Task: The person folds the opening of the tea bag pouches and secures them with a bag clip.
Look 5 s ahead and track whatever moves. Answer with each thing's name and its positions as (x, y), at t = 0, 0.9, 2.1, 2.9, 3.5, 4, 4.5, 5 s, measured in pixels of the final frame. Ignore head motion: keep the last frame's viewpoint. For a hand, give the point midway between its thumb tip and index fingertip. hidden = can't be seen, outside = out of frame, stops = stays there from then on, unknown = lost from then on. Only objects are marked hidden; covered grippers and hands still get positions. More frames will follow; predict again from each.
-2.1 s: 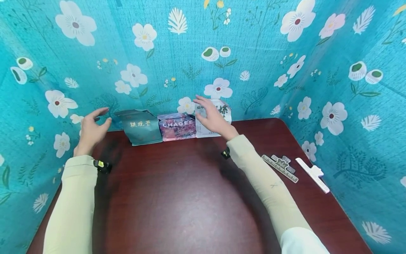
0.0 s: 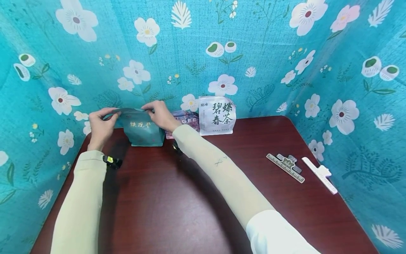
dark green tea pouch: (143, 128) (150, 133) (190, 149) (191, 151) stops
left hand: (123, 110) (128, 113) (174, 136) (177, 138) (184, 139) (199, 138) (201, 134) (202, 133)
right hand: (146, 109) (155, 109) (201, 129) (204, 134) (210, 140) (209, 140) (210, 141) (205, 136)

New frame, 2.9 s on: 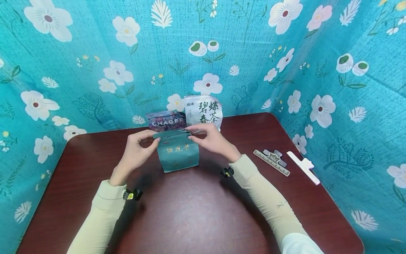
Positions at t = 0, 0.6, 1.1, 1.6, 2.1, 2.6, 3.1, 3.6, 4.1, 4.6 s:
left hand: (163, 138) (169, 139) (185, 138) (187, 133) stops
right hand: (190, 134) (196, 139) (195, 139) (196, 140) (191, 135) (191, 135) (190, 135) (190, 134) (194, 139) (190, 136)

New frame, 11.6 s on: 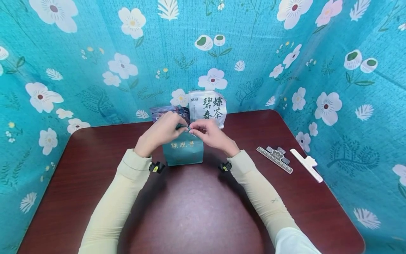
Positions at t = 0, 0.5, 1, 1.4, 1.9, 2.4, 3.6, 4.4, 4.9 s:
right hand: (192, 132) (195, 134) (196, 134) (193, 134) (192, 133) (191, 132) (198, 134) (200, 137) (208, 135)

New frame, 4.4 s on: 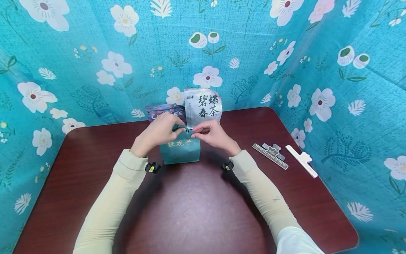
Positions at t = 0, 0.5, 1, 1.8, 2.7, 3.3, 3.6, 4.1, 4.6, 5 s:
white plastic bag clip: (303, 160) (303, 160) (303, 160) (303, 160) (301, 159) (300, 159) (300, 158) (297, 150) (278, 139) (264, 135)
right hand: (195, 135) (204, 133) (252, 125) (305, 144) (306, 158) (308, 157) (309, 155) (306, 148) (288, 137) (274, 133)

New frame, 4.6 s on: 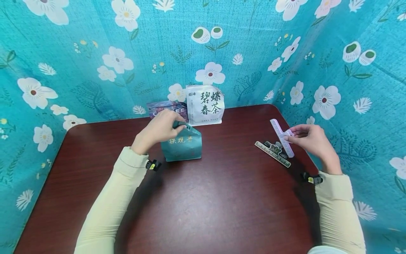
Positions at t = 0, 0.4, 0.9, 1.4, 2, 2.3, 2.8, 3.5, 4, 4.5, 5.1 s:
white plastic bag clip: (284, 138) (270, 133) (246, 130) (230, 128) (222, 128) (214, 129) (207, 131) (204, 132) (201, 130) (198, 129) (197, 128)
left hand: (190, 126) (190, 126) (190, 126) (189, 126) (189, 126) (189, 126) (189, 125) (189, 126) (189, 127) (188, 127) (181, 127)
right hand: (291, 135) (277, 131) (254, 128) (237, 126) (231, 127) (224, 128) (216, 129) (212, 131) (210, 129) (208, 128) (207, 127)

